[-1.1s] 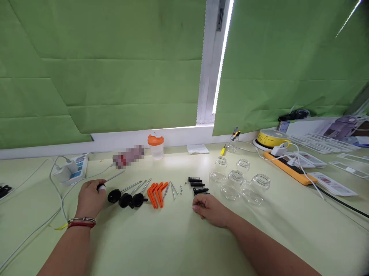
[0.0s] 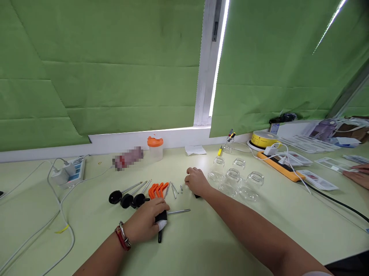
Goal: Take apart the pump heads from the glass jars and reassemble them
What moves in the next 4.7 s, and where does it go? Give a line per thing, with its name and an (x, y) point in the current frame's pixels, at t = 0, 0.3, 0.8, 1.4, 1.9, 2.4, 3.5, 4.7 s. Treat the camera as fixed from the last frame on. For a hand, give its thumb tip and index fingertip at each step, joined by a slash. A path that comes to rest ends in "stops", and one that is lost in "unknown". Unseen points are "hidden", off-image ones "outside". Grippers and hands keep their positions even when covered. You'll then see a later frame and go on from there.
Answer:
black pump head with metal tube: (163, 215) (163, 215) (164, 214) (167, 215) (171, 215) stops
left hand: (163, 221)/(171, 214) (162, 221)/(171, 212) (166, 220)/(171, 210) (172, 221)/(175, 214) (178, 218)/(179, 214) stops
right hand: (187, 182)/(186, 184) (187, 184)/(186, 185) (197, 202)/(196, 207) (202, 207)/(202, 211) (200, 205)/(200, 204) (198, 205)/(199, 204) (198, 203)/(198, 206) (196, 202)/(201, 208)

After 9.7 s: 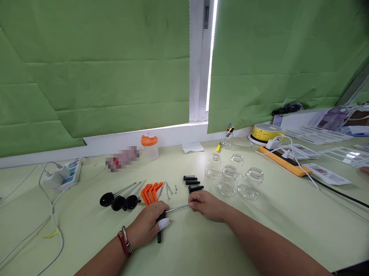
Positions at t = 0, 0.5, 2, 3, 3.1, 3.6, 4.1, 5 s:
black pump head with metal tube: (163, 215) (163, 215) (100, 194) (107, 194) (108, 194) (109, 193) (110, 193) hidden
left hand: (169, 219)/(171, 215) (169, 219)/(171, 215) (100, 193)/(106, 189) (109, 191)/(112, 188) (110, 191)/(113, 188) (112, 192)/(115, 188) (112, 191)/(115, 187) (123, 189)/(123, 184)
right hand: (192, 205)/(194, 210) (192, 205)/(194, 210) (189, 197)/(191, 209) (189, 199)/(192, 209) stops

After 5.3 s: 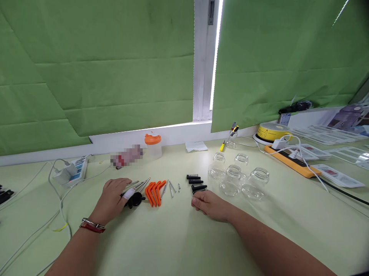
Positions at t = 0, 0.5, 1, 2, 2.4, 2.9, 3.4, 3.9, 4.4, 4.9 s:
black pump head with metal tube: (137, 199) (138, 198) (139, 197) (138, 189) (139, 189) (136, 189) (135, 197) (133, 199) stops
black plastic pump cylinder: hidden hidden hidden hidden hidden hidden (197, 194) (199, 195) (189, 210) (178, 207)
left hand: (133, 190)/(133, 183) (142, 200)/(145, 193) (138, 200)/(143, 195) (137, 193)/(142, 184) (135, 194)/(144, 181) (134, 194)/(141, 181) (135, 199)/(139, 195) (141, 204)/(139, 190) (174, 237)/(183, 213) (184, 212)/(182, 212)
right hand: (193, 199)/(197, 209) (193, 200)/(197, 209) (193, 199)/(197, 209) (193, 200)/(198, 209) (193, 199)/(198, 209) (192, 207)/(194, 209) (202, 193)/(201, 194) (204, 198)/(199, 196) (196, 212)/(191, 212) (197, 198)/(192, 196)

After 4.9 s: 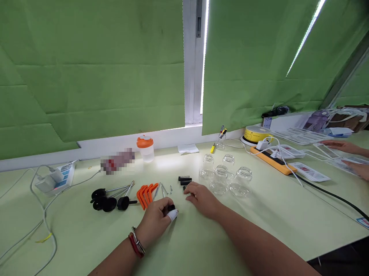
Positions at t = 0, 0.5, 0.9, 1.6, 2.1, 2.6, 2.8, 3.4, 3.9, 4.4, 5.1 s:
small metal spring: (190, 191) (190, 195) (190, 196) (191, 200) (189, 202) (189, 197) (188, 199) (187, 207) (187, 202) (187, 203) (187, 195)
left hand: (175, 212)/(174, 213) (174, 214)/(172, 214) (174, 213)/(171, 213) (175, 215)/(173, 213) (174, 213)/(173, 214) (175, 214)/(177, 198) (174, 215)/(175, 192) (175, 216)/(176, 193) (175, 216)/(177, 208) stops
right hand: (189, 198)/(184, 197) (193, 196)/(187, 197) (187, 202)/(178, 202) (194, 200)/(189, 201) (192, 204)/(187, 205) (190, 199)/(187, 195) (190, 200)/(188, 197) (182, 208)/(180, 212) (178, 200)/(174, 203) (177, 202)/(172, 205) (181, 195)/(177, 199)

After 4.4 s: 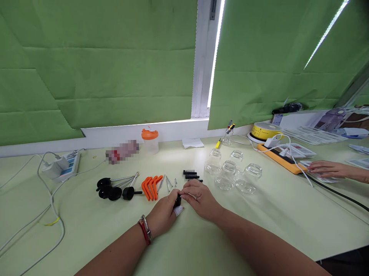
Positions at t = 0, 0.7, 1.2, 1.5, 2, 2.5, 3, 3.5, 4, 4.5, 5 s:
black plastic pump cylinder: (178, 200) (178, 200) (178, 200) (178, 200) (177, 202) (175, 202) (169, 217) (158, 221) (152, 219) hidden hidden
black plastic pump cylinder: (195, 182) (195, 182) (195, 182) (195, 182) (195, 182) (195, 182) (195, 183) (194, 185) (183, 198) (175, 201) (173, 205)
small metal spring: (194, 196) (193, 188) (190, 191) (184, 195) (185, 199) (179, 199) hidden hidden hidden hidden hidden
left hand: (181, 207)/(183, 200) (180, 207)/(182, 201) (180, 208)/(181, 201) (179, 208)/(181, 201) (179, 207)/(183, 201) (179, 205)/(184, 194) (171, 206)/(171, 206) (157, 214)/(159, 214) (152, 204)/(156, 207) (174, 203)/(178, 201) (171, 205)/(176, 204)
right hand: (183, 195)/(178, 197) (187, 188)/(183, 192) (193, 193)/(185, 186) (186, 192)/(181, 185) (183, 200)/(177, 199) (181, 202)/(175, 203) (190, 190)/(185, 188) (198, 187)/(191, 186) (189, 199)/(183, 197) (185, 196)/(182, 195) (194, 183)/(189, 181)

